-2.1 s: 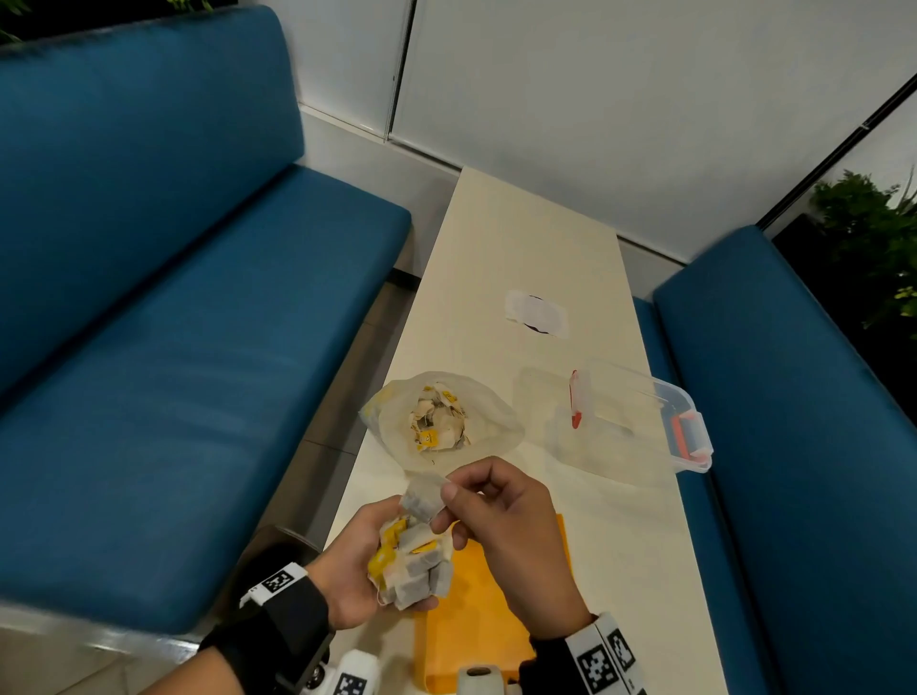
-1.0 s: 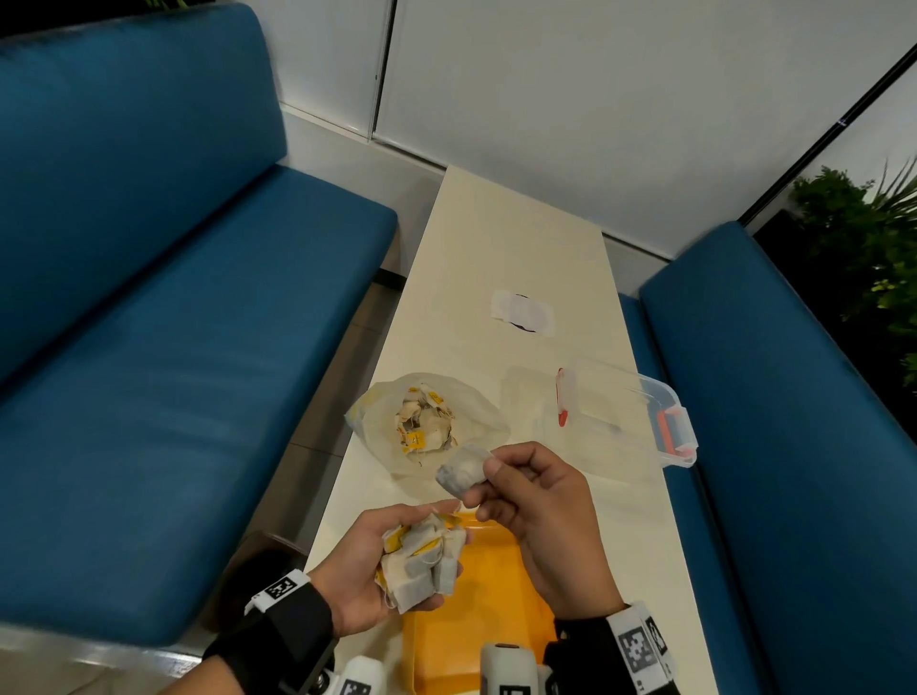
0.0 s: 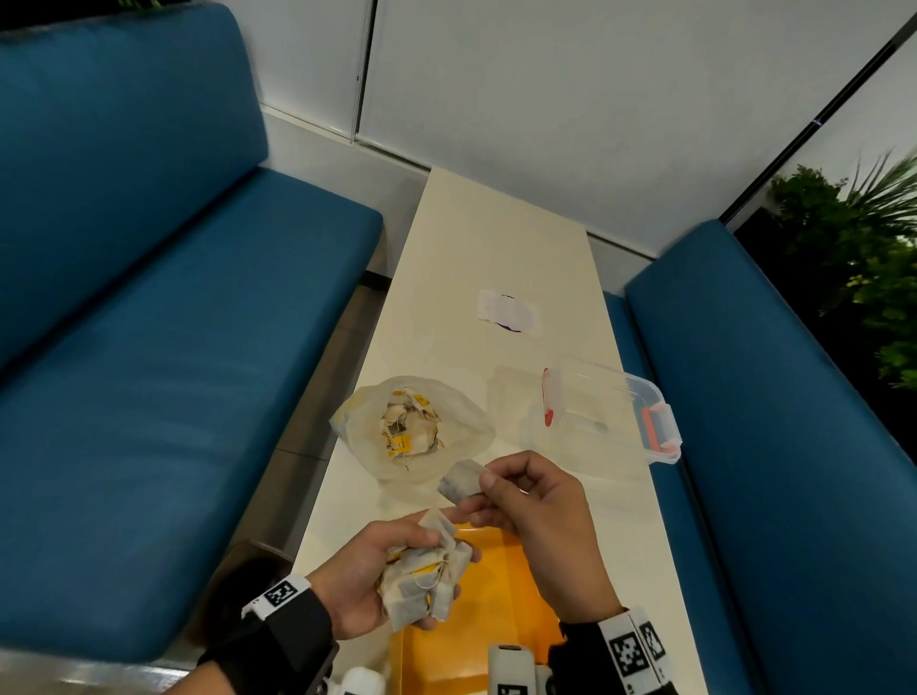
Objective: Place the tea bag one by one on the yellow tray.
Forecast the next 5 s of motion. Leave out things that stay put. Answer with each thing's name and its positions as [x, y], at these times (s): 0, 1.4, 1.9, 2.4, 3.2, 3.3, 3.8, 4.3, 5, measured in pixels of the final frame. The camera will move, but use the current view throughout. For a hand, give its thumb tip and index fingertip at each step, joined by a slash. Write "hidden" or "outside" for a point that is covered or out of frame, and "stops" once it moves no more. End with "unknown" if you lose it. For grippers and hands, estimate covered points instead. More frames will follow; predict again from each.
bunch of tea bags: [426, 576] [423, 579] [412, 577] [408, 578] [362, 569] [360, 572] [373, 590] [373, 595] [369, 564]
tea bag with yellow tag: [460, 480] [448, 532] [456, 531] [457, 532] [448, 566] [439, 578] [414, 553] [410, 552] hidden
left hand: [447, 544]/[469, 530] [446, 550]/[476, 540] [434, 552]/[456, 511] [429, 550]/[456, 541] [383, 537]/[412, 523] [379, 541]/[409, 527] [394, 559]/[417, 546] [394, 562]/[418, 549] [388, 514]/[411, 518]
right hand: [489, 477]/[487, 480] [473, 534]/[465, 535] [475, 524]/[469, 517] [469, 537]/[464, 518] [462, 560]/[462, 560] [451, 567]/[450, 567] [423, 554]/[422, 553] [408, 551]/[418, 548] [388, 585]/[386, 561]

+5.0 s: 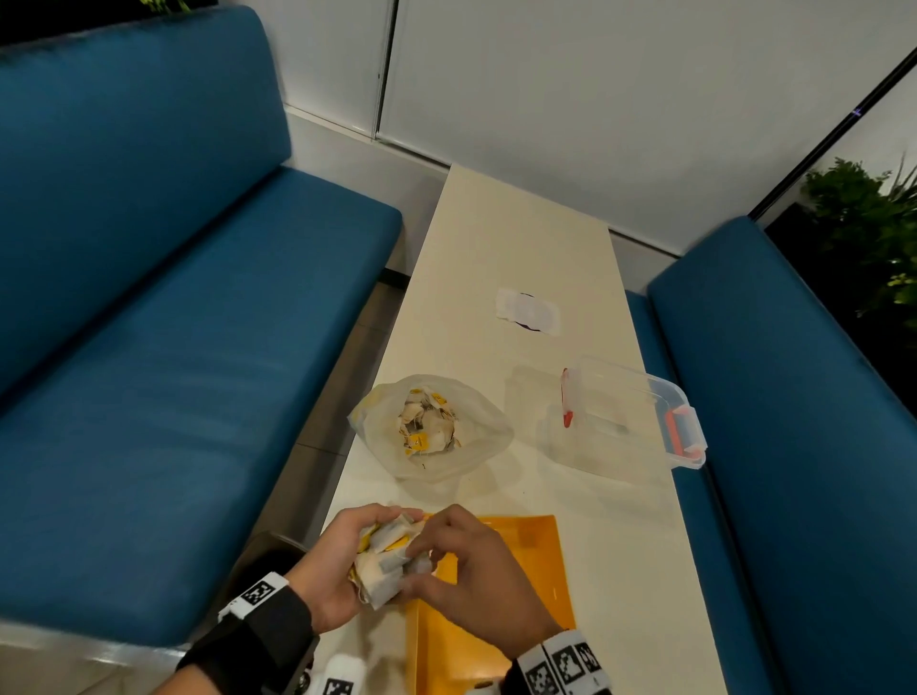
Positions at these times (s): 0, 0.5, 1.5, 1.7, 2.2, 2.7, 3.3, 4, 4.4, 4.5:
tea bag with yellow tag: hidden [435, 547] [474, 532] [482, 536] [469, 567] [432, 587] hidden hidden hidden hidden
left hand: [404, 512]/[427, 517] [396, 507]/[423, 512] [396, 505]/[423, 510] [390, 509]/[417, 512] [389, 510]/[415, 512] [404, 513]/[431, 516] [406, 515]/[429, 521] [388, 475]/[442, 519] stops
right hand: [403, 584]/[402, 560] [449, 555]/[450, 547] [476, 529]/[475, 530] [492, 543]/[497, 540] [489, 563]/[488, 561] [444, 592]/[439, 582] [439, 574]/[434, 564] [403, 528]/[383, 517] [392, 528]/[374, 523] [393, 518]/[385, 517]

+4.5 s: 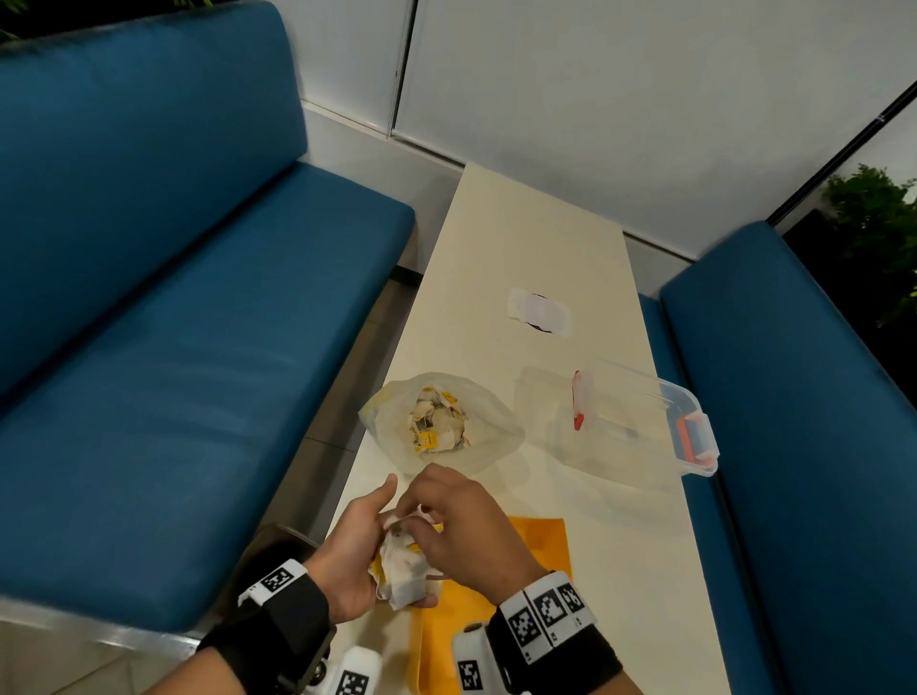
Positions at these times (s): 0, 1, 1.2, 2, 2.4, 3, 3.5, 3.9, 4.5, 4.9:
bunch of tea bags: [404, 566] [394, 544] [393, 541] [406, 554] [408, 553] [409, 548] [414, 538] [418, 534] [408, 537] [398, 526]
tea bag with yellow tag: hidden [469, 527] [458, 584] [442, 591] [435, 594] stops
tea bag with yellow tag: hidden [395, 506] [394, 504] [407, 517] [406, 516] [412, 508] [427, 483] [442, 470] [480, 478] [486, 513]
left hand: [399, 474]/[446, 521] [398, 485]/[432, 507] [395, 482]/[427, 504] [409, 489]/[442, 513] [399, 485]/[440, 514] [409, 482]/[454, 498] [423, 473]/[456, 501] [433, 475]/[452, 481] [424, 490]/[439, 490] [425, 533]/[430, 488]
right hand: [404, 515]/[396, 514] [482, 518]/[488, 517] [463, 568]/[469, 566] [447, 578]/[429, 570] [465, 545]/[459, 539] [419, 511]/[425, 509] [442, 477]/[446, 480] [437, 473]/[443, 455] [491, 470]/[495, 467] [483, 516]/[494, 515]

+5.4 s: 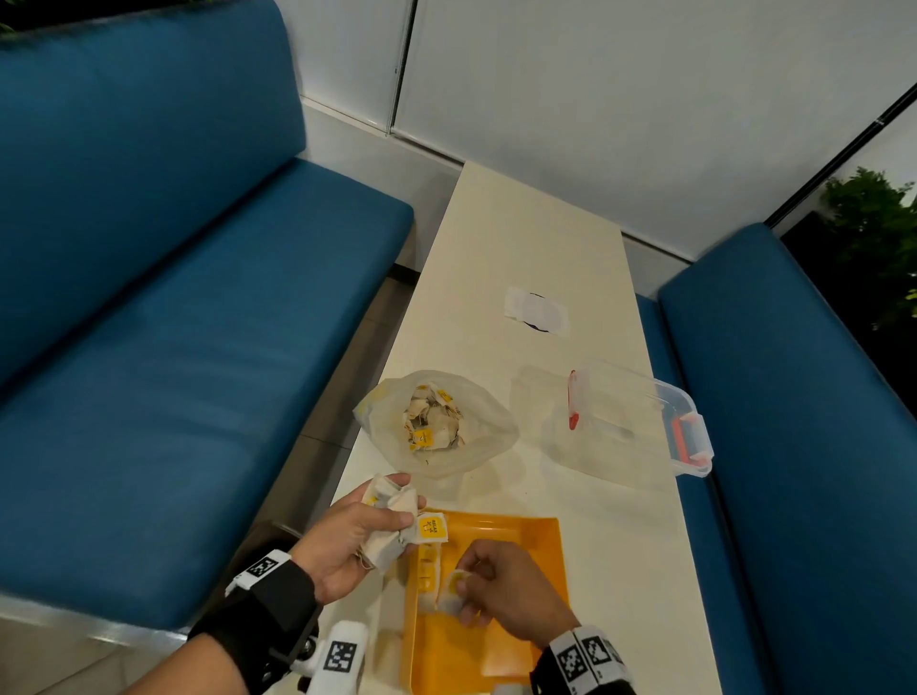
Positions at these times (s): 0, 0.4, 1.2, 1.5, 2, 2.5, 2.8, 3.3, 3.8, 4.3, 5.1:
bunch of tea bags: [387, 520] [403, 531] [403, 533] [404, 529] [388, 533] [374, 552] [381, 556] [387, 565] [387, 570] [379, 574] [390, 566]
tea bag with yellow tag: [453, 590] [431, 604] [426, 607] [426, 607] [426, 607] [426, 607] hidden hidden hidden hidden hidden
tea bag with yellow tag: [431, 527] [445, 538] [444, 542] [448, 531] [464, 523] [459, 585] [439, 616] [428, 625] [427, 622] stops
left hand: [414, 525]/[417, 482] [427, 533]/[430, 492] [428, 535]/[431, 495] [428, 527]/[426, 485] [419, 532]/[415, 491] [408, 543]/[400, 523] [423, 546]/[407, 530] [429, 567]/[409, 544] [427, 570]/[410, 551] [390, 501]/[410, 539] [437, 555]/[446, 523]
right hand: [461, 582]/[459, 581] [439, 607]/[435, 600] [448, 576]/[436, 561] [466, 529]/[454, 545] [470, 529]/[477, 527] [466, 585]/[469, 586] [444, 619]/[448, 611] [433, 615]/[444, 597] [426, 619]/[423, 622] [428, 559]/[421, 543] [429, 555]/[427, 538]

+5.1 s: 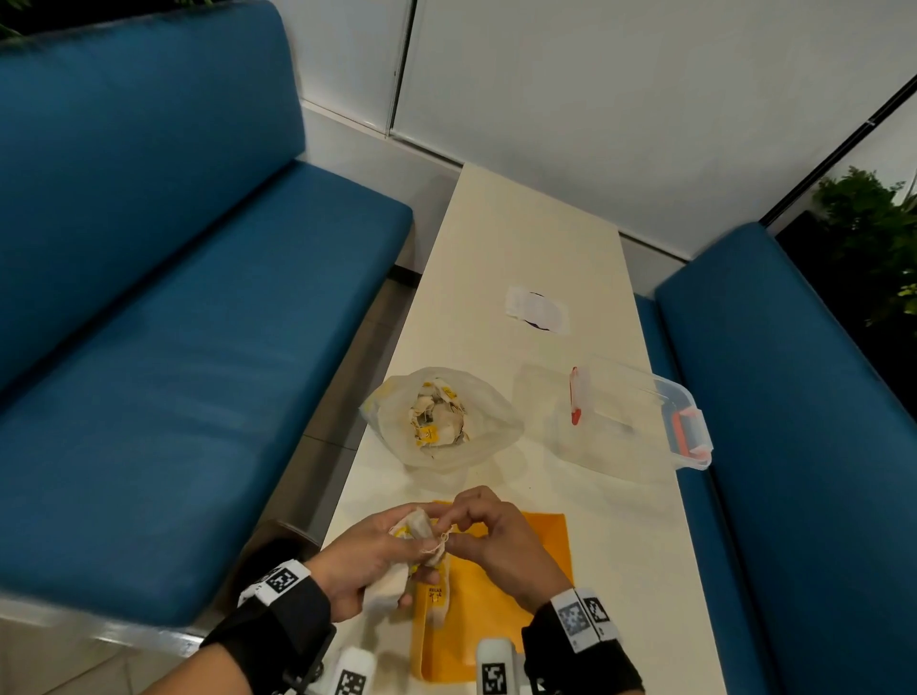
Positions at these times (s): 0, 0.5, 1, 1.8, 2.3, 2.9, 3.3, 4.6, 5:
bunch of tea bags: [401, 557] [401, 543] [392, 543] [398, 562] [398, 562] [378, 578] [382, 585] [372, 524] [376, 533]
tea bag with yellow tag: [440, 540] [448, 518] [462, 511] [440, 616] [437, 606] [436, 622] stops
tea bag with yellow tag: hidden hidden hidden hidden hidden hidden [424, 559] [460, 527] [470, 569]
left hand: [447, 545]/[454, 516] [448, 524]/[434, 523] [433, 522]/[430, 522] [440, 564]/[420, 557] [437, 564]/[420, 560] [391, 497]/[425, 538] [426, 508]/[452, 541] [408, 518]/[406, 529] [403, 528]/[415, 529]
right hand: [438, 546]/[436, 530] [445, 526]/[448, 517] [463, 512]/[463, 517] [447, 619]/[442, 614] [437, 612]/[444, 590] [438, 546]/[443, 526] [423, 556]/[416, 534] [467, 535]/[474, 537] [475, 563]/[482, 563]

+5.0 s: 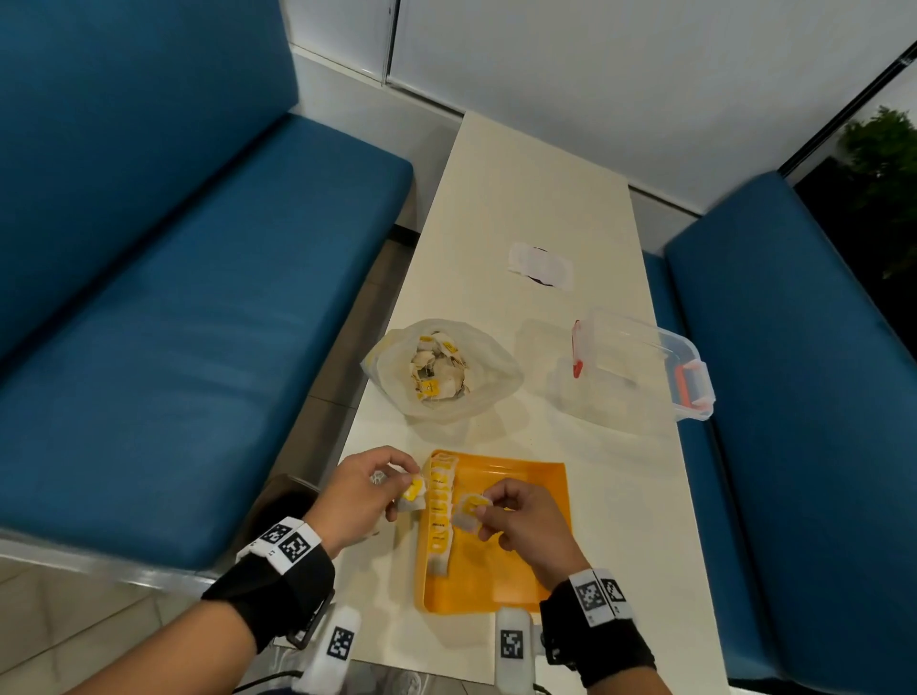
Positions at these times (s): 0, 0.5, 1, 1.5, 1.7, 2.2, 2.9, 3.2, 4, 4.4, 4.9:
bunch of tea bags: [378, 479] hidden hidden hidden hidden [400, 515] [396, 523] [396, 516] [399, 528] [397, 530] [374, 536]
tea bag with yellow tag: [470, 512] [443, 566] [446, 578] [443, 581] [441, 582] [437, 585] [437, 585] [437, 585] hidden hidden hidden
tea bag with yellow tag: [414, 493] [401, 519] hidden hidden hidden [432, 522] [450, 516] [459, 527] [444, 583] [440, 586] [436, 582]
left hand: [405, 475]/[416, 475] [385, 500]/[414, 516] [443, 521]/[426, 531] [438, 524]/[424, 543] [433, 525]/[420, 542] [440, 522]/[440, 490] [440, 523]/[442, 523] [431, 517]/[435, 502] [432, 546]/[439, 518] [429, 548]/[439, 519] [392, 454]/[414, 482]
right hand: [476, 507]/[483, 507] [447, 560]/[453, 552] [446, 559]/[453, 551] [438, 585]/[438, 570] [436, 572]/[433, 561] [431, 523]/[433, 510] [459, 512]/[465, 513] [467, 514]/[473, 517] [450, 559]/[449, 557] [438, 561]/[440, 556] [441, 518]/[451, 509]

